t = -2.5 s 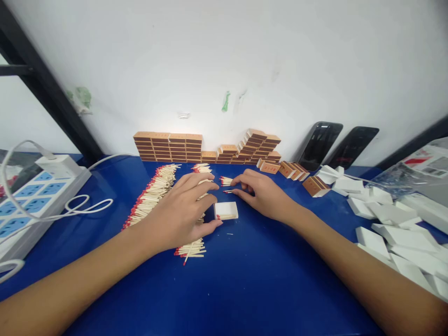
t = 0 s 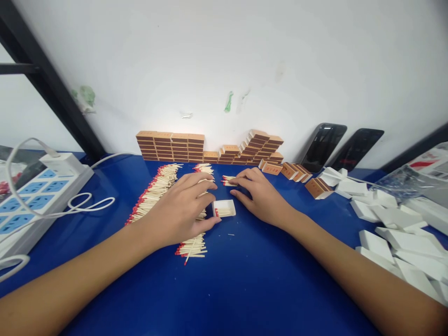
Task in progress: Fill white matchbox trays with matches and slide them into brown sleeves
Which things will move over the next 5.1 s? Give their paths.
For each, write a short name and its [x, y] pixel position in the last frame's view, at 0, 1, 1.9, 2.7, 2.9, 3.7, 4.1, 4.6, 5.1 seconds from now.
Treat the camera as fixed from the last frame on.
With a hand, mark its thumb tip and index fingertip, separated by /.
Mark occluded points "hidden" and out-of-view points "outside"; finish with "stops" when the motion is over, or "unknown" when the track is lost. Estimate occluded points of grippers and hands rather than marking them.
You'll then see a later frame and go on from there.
right hand: [234, 190]/[227, 184] [235, 188]/[236, 192] [235, 185]/[233, 183] [236, 186]/[238, 189] [237, 187]/[239, 190] stops

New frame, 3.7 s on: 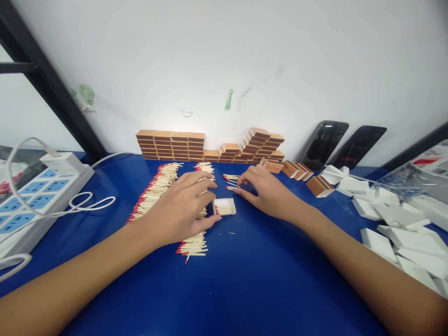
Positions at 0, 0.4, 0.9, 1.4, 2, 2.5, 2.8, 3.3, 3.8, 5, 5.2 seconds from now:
white matchbox tray: [225, 207] [225, 206] [224, 205] [225, 204] [227, 204] [225, 203] [224, 200] [222, 196] [224, 200] stops
left hand: [219, 215]/[215, 204] [219, 214]/[215, 203] [219, 214]/[215, 203] [219, 210]/[217, 200] [220, 211]/[218, 198] [219, 211]/[216, 199] [218, 208]/[214, 197] [217, 204]/[214, 193] [218, 208]/[216, 197] stops
right hand: [237, 190]/[240, 189] [237, 188]/[240, 192] [238, 186]/[241, 190] [238, 186]/[242, 190] [239, 187]/[242, 190] [239, 186]/[243, 189] [242, 182]/[245, 185] [232, 188]/[235, 190] [234, 187]/[233, 188] [234, 185]/[232, 182] [235, 185]/[234, 184]

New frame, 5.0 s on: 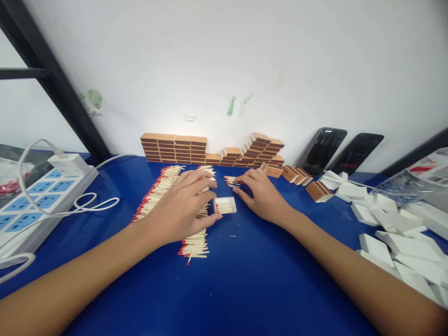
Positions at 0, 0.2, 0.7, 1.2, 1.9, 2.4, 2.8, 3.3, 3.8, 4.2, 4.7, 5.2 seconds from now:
pinch of red-tipped matches: hidden hidden hidden [232, 190] [235, 192] [234, 194] [235, 195] [235, 195] [235, 195] [234, 195] [223, 205] [224, 207]
right hand: [236, 188]/[233, 185] [236, 188]/[235, 187] [236, 188]/[236, 185] [236, 188]/[237, 190] [238, 189]/[240, 192] [242, 192]/[238, 192] [240, 193]/[241, 196] [240, 194]/[243, 197] [240, 193]/[242, 198] [237, 193]/[240, 198] [232, 200]/[234, 210] [232, 207]/[233, 208]

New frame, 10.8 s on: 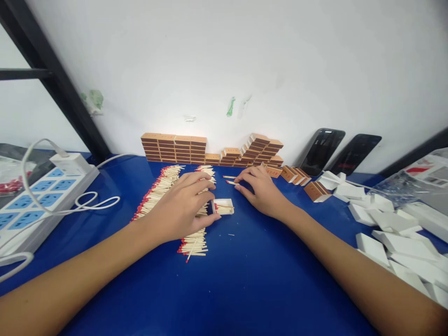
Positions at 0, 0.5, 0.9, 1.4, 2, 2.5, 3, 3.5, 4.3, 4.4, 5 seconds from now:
pinch of red-tipped matches: [232, 183] [231, 187] [232, 187] [226, 194] [224, 197] [223, 199] [223, 200] [222, 201] hidden hidden hidden
right hand: [237, 185]/[234, 184] [236, 185]/[237, 188] [237, 185]/[238, 188] [231, 193]/[233, 196] [230, 196]/[232, 198] [230, 198]/[232, 200] [229, 199]/[232, 201] [228, 199]/[231, 203] [234, 181]/[233, 181] [234, 181]/[235, 183] [235, 188]/[238, 189]

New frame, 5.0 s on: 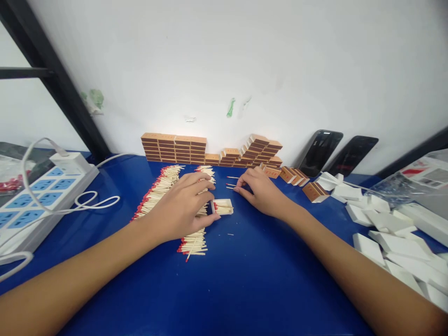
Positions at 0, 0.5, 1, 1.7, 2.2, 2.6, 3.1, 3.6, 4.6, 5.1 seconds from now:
white matchbox tray: [223, 206] [223, 207] [223, 207] [223, 207] [221, 205] [220, 206] [225, 216] [224, 215] [221, 208] [222, 211]
pinch of red-tipped matches: [232, 187] [233, 185] [232, 185] [232, 179] [231, 182] [231, 189] [232, 188] [231, 188] [222, 207] [222, 209]
right hand: [235, 188]/[238, 189] [240, 179]/[235, 178] [234, 183]/[235, 186] [234, 180]/[235, 180] [235, 181]/[237, 184] [235, 189]/[237, 192] [232, 205]/[235, 207] [232, 188]/[236, 189] [227, 207]/[230, 209] [226, 206]/[229, 209]

